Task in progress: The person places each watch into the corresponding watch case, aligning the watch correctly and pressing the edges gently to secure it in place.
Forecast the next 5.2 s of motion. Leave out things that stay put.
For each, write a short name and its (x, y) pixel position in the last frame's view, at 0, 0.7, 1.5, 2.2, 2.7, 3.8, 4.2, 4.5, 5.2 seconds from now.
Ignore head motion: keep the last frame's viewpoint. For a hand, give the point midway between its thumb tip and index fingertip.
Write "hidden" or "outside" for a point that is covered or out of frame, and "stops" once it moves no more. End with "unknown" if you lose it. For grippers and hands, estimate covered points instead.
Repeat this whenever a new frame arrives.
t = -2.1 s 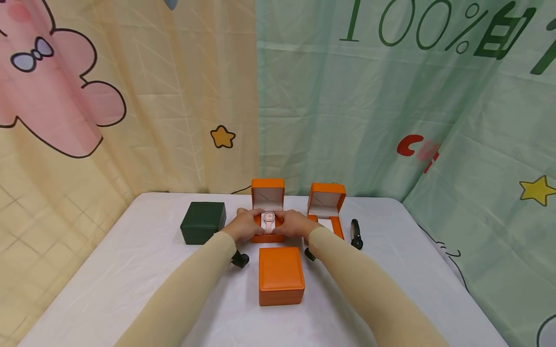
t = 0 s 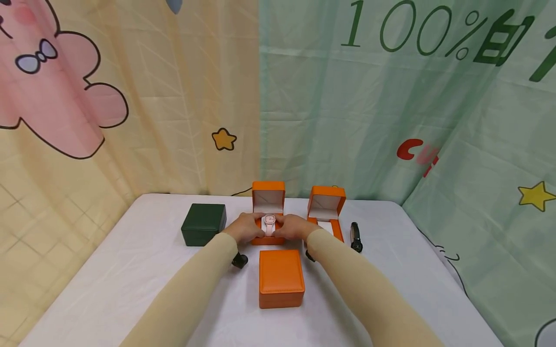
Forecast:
left hand: (263, 227) (263, 225) (262, 226) (262, 226) (261, 224) (256, 183) stops
right hand: (270, 226) (269, 226) (270, 226) (271, 225) (273, 222) (278, 183) stops

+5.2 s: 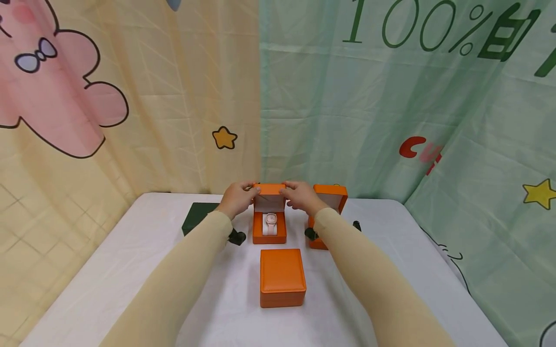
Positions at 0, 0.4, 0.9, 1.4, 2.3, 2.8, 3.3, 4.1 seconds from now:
left hand: (257, 186) (257, 187) (257, 191) (258, 194) (257, 200) (257, 203) (257, 207) (256, 217)
right hand: (279, 186) (279, 188) (278, 190) (278, 193) (278, 199) (278, 202) (278, 207) (277, 219)

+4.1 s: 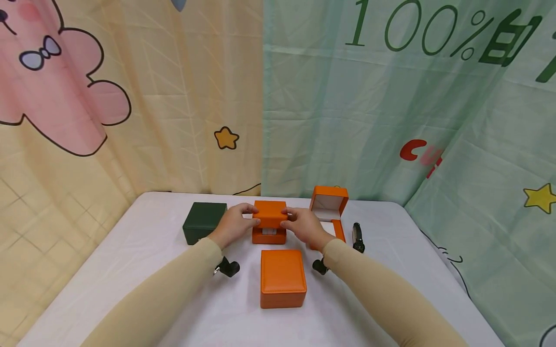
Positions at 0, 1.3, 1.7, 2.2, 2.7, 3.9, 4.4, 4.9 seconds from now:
left hand: (257, 217) (257, 227) (256, 227) (256, 227) (267, 216) (325, 225) (322, 234) (323, 233)
right hand: (278, 219) (279, 231) (279, 231) (279, 230) (322, 218) (355, 248) stops

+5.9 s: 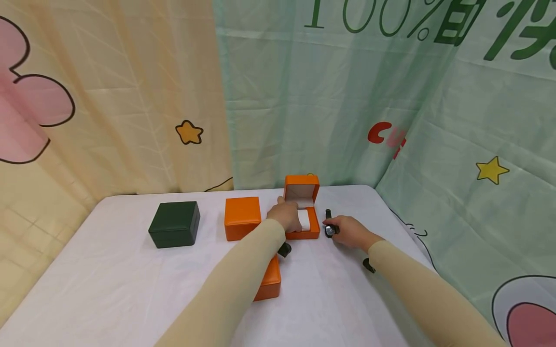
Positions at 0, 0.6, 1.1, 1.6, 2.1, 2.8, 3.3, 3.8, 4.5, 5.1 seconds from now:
white watch cushion: (302, 220) (304, 218) (303, 214) (304, 208) (292, 209) (271, 211) (264, 214) (260, 214) (258, 209) (257, 208)
black wristwatch: (329, 227) (330, 227) (332, 224) (333, 219) (328, 210) (301, 209) (280, 209) (271, 212) (266, 207) (264, 207)
left hand: (297, 222) (299, 218) (300, 214) (302, 208) (292, 210) (268, 213) (262, 215) (259, 214) (254, 208) (253, 209)
right hand: (327, 232) (327, 231) (329, 228) (329, 220) (326, 211) (299, 210) (279, 209) (269, 212) (266, 202) (267, 200)

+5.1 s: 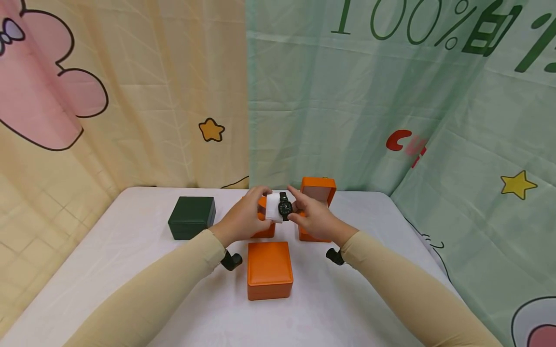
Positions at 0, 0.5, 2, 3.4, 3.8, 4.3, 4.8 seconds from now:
right hand: (285, 201) (284, 204) (281, 205) (280, 207) stops

